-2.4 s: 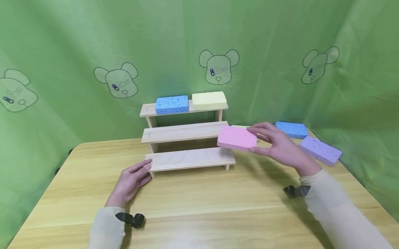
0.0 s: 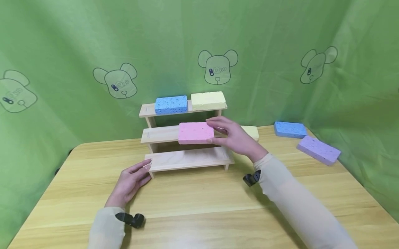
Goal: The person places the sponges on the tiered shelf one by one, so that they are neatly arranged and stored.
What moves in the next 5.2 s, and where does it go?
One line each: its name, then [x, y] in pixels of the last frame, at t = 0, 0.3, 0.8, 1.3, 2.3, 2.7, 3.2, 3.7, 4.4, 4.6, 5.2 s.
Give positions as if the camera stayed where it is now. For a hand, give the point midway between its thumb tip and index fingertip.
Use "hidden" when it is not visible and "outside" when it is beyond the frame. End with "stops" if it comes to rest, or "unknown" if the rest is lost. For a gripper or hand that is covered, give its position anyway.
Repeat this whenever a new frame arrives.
pink sponge: [196, 133] [192, 134] [184, 133] [177, 133] [173, 131] stops
right hand: [217, 131] [212, 131] [205, 131] [198, 130] [193, 129] [201, 128] [219, 132] [232, 132] [249, 131] [254, 131] [264, 130]

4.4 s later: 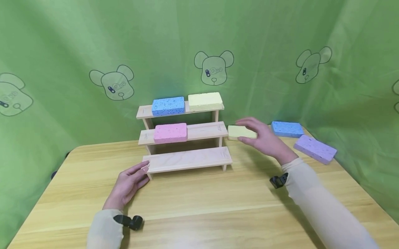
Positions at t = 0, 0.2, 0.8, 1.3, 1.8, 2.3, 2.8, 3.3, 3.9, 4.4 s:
yellow sponge: [242, 133] [242, 133] [242, 133] [242, 133] [242, 133] [242, 133] [243, 132] [248, 132] [253, 133] [257, 131]
right hand: [246, 131] [251, 131] [261, 130] [263, 129] [261, 129] [259, 129] [258, 132] [262, 132] [266, 133] [270, 132]

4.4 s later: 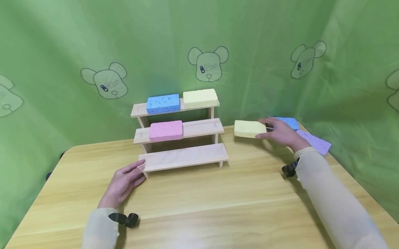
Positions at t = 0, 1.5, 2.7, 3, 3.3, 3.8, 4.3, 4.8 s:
yellow sponge: [250, 129] [253, 127] [245, 123] [240, 124] [233, 123] [222, 124] [217, 123] [211, 123]
right hand: [266, 128] [270, 125] [263, 122] [258, 122] [251, 121] [240, 122] [236, 121] [230, 120]

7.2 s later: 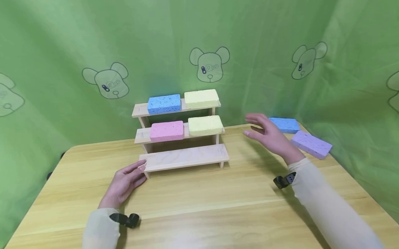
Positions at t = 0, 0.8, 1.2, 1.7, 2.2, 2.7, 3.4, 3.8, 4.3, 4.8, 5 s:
purple sponge: [312, 144] [312, 144] [312, 144] [312, 144] [312, 144] [312, 144] [307, 144] [306, 144] [304, 144] [300, 142] [296, 142]
right hand: [253, 123] [279, 131] [289, 133] [305, 137] [318, 143] [325, 149] [329, 150] [329, 150] [327, 149] [322, 146] [320, 145]

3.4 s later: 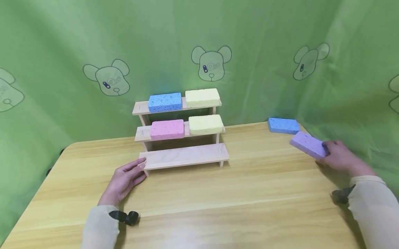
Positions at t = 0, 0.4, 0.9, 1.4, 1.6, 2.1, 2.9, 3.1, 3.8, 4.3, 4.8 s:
purple sponge: [310, 145] [309, 145] [307, 145] [303, 143] [300, 143] [290, 140] [281, 142] [279, 143] [269, 143] [258, 145] [249, 144]
right hand: [329, 151] [329, 151] [327, 150] [322, 147] [320, 146] [312, 143] [300, 145] [297, 146] [288, 147] [278, 147] [270, 147]

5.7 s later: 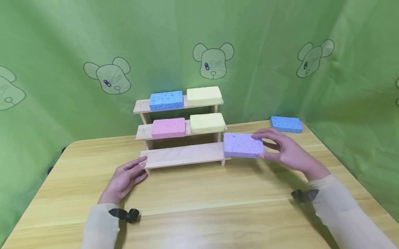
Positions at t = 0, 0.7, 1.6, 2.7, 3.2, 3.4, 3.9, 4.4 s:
purple sponge: [244, 145] [233, 147] [220, 153] [201, 155] [198, 156] [196, 157] [187, 157] [178, 156]
right hand: [264, 147] [253, 148] [240, 151] [223, 152] [219, 154] [216, 154] [208, 155] [200, 154]

